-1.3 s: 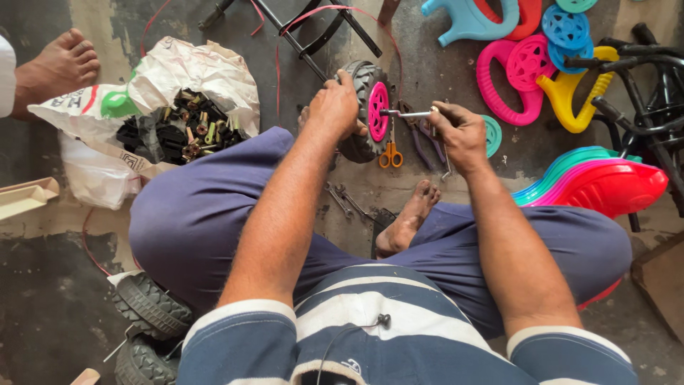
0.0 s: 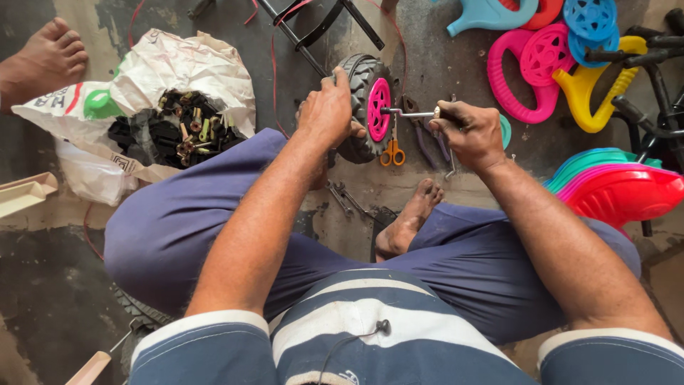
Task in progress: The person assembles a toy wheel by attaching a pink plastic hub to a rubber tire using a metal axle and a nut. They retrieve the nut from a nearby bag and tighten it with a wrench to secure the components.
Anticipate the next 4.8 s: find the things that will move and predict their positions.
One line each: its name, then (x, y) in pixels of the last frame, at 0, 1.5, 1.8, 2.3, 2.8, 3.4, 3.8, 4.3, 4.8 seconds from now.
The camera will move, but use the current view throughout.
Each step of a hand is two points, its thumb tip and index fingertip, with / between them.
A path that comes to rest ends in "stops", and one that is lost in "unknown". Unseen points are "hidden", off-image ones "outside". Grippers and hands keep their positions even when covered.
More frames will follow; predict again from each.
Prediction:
bent metal crank axle: (417, 114) (413, 112) (411, 113) (402, 117) (399, 122) (395, 122) (396, 119) (413, 128) (416, 125)
brass clamp bracket: (438, 113) (431, 121) (432, 118) (396, 125) (396, 123) (404, 119) stops
left hand: (361, 135)/(335, 66) (356, 134)/(330, 64) (353, 131)/(331, 63) (352, 134)/(332, 68) (356, 139)/(331, 71) (346, 116)/(337, 74) (351, 121)/(337, 75) (350, 123)/(339, 79) (354, 129)/(338, 78)
right hand: (437, 120)/(437, 108) (430, 111)/(431, 118) (427, 114)/(434, 115) (392, 123)/(401, 121) (398, 132)/(403, 116) (394, 134)/(402, 112) (393, 130)/(405, 114) (404, 107)/(406, 103) (409, 103)/(407, 105)

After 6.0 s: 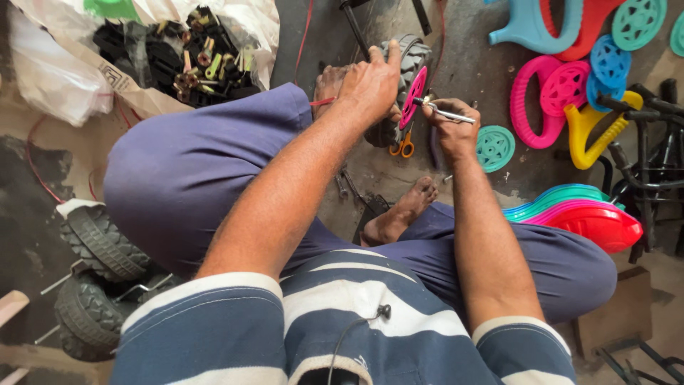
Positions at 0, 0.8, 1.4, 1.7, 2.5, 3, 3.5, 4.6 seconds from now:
black toy wheel with pink hub: (406, 91) (398, 88) (428, 105) (454, 106) (645, 200) (663, 242) (667, 180) (518, 56)
bent metal crank axle: (447, 113) (442, 110) (388, 82) (405, 61) (635, 78) (631, 145) hidden outside
left hand: (387, 92)/(388, 36) (382, 101)/(385, 31) (395, 34)/(397, 13) (396, 38)/(381, 4) (654, 187)/(657, 169) (680, 239)/(662, 217) (672, 148)/(655, 114) outside
right hand: (424, 109)/(430, 104) (464, 98)/(466, 90) (451, 129)/(454, 127) (474, 141)/(476, 135) (590, 219)/(586, 220) (618, 254)/(612, 247) (618, 210)/(601, 211) (520, 130)/(523, 140)

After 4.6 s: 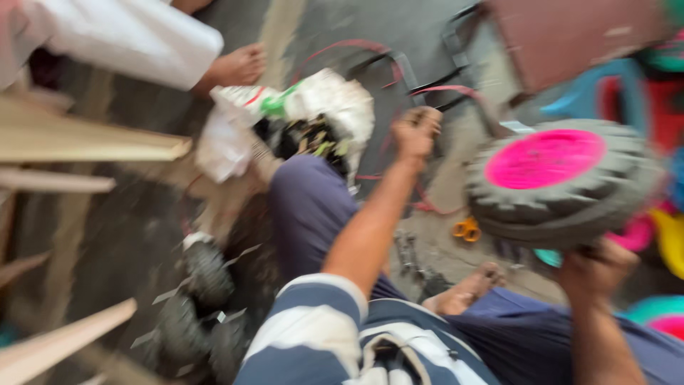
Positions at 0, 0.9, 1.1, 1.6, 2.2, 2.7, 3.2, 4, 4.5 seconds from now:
black toy wheel with pink hub: (561, 182) (534, 240) (532, 239) (532, 241) (589, 209) (572, 232) (551, 223) (517, 234) (505, 235)
bent metal crank axle: (511, 125) (473, 175) (471, 173) (465, 175) (555, 131) (534, 145) (516, 156) (457, 191) (453, 193)
left hand: (434, 114)/(433, 113) (439, 160)/(442, 133) (442, 166)/(451, 146) (483, 225)/(504, 201) (394, 173)/(396, 153) (339, 144)/(340, 146) (326, 145)/(319, 137) (431, 188)/(440, 157) (444, 184)/(452, 165)
right hand: (573, 239)/(578, 248) (554, 274)/(552, 272) (550, 273)/(542, 265) (553, 275)/(544, 266) (590, 274)/(593, 271) (592, 282)/(593, 268) (554, 271)/(547, 272) (545, 284)/(540, 281) (539, 288)/(535, 287)

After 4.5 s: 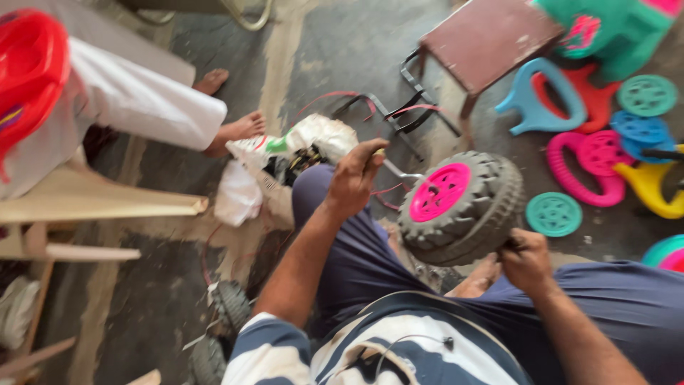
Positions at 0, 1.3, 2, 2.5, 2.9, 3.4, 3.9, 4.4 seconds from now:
black toy wheel with pink hub: (461, 207) (455, 211) (466, 204) (470, 203) (472, 202) (464, 224) (469, 214) (462, 215)
bent metal crank axle: (400, 173) (411, 165) (415, 146) (416, 143) (416, 144) (411, 150) (419, 151) (408, 161)
brass clamp bracket: (379, 154) hidden (415, 159) hidden hidden hidden hidden hidden
left hand: (382, 156)/(384, 142) (431, 174)/(402, 138) (428, 169)/(430, 154) (421, 147)/(409, 128) (429, 137)/(437, 149) (428, 158)/(444, 175) (431, 148)/(446, 160) (423, 157)/(436, 168)
right hand: (503, 244)/(499, 245) (472, 246)/(470, 245) (481, 241)/(480, 236) (478, 242)/(477, 228) (475, 244)/(479, 230) (487, 263)/(479, 250) (478, 253)/(472, 243) (470, 256)/(472, 257)

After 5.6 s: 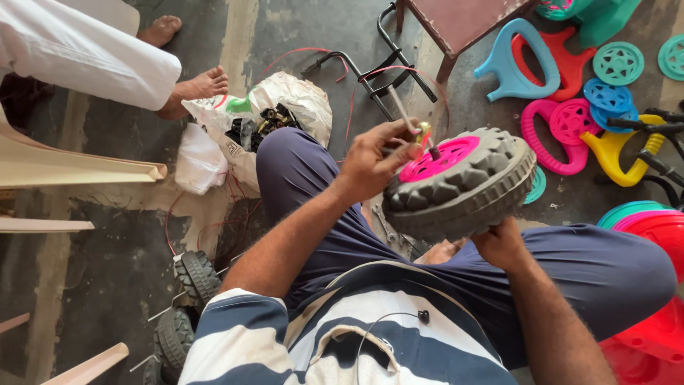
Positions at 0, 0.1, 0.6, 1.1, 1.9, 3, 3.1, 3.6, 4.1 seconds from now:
black toy wheel with pink hub: (458, 184) (450, 188) (447, 213) (482, 219) (448, 184) (549, 135) (550, 120) (572, 100) (592, 130)
bent metal crank axle: (407, 120) (394, 132) (382, 158) (412, 170) (371, 151) (499, 83) (498, 68) (531, 25) (558, 48)
brass clamp bracket: (421, 135) (410, 138) (400, 172) (422, 185) (405, 157) (512, 102) (512, 85) (535, 53) (561, 78)
black metal tube frame: (381, 73) (381, 73) (381, 73) (381, 73) (381, 73) (381, 73) (399, 58) (362, 12) outside
left hand: (418, 148)/(416, 124) (420, 153)/(417, 124) (401, 176)/(407, 173) (411, 199)/(440, 172) (405, 153)/(414, 145) (395, 134)/(396, 130) (398, 115)/(402, 109) (329, 33)/(328, 29) outside
right hand: (466, 224)/(462, 207) (463, 227)/(458, 210) (469, 243)/(455, 223) (483, 231)/(472, 207) (471, 217)/(467, 204) (583, 162)/(576, 159) (568, 154)/(568, 148) (569, 152)/(596, 115) (609, 175)/(637, 146)

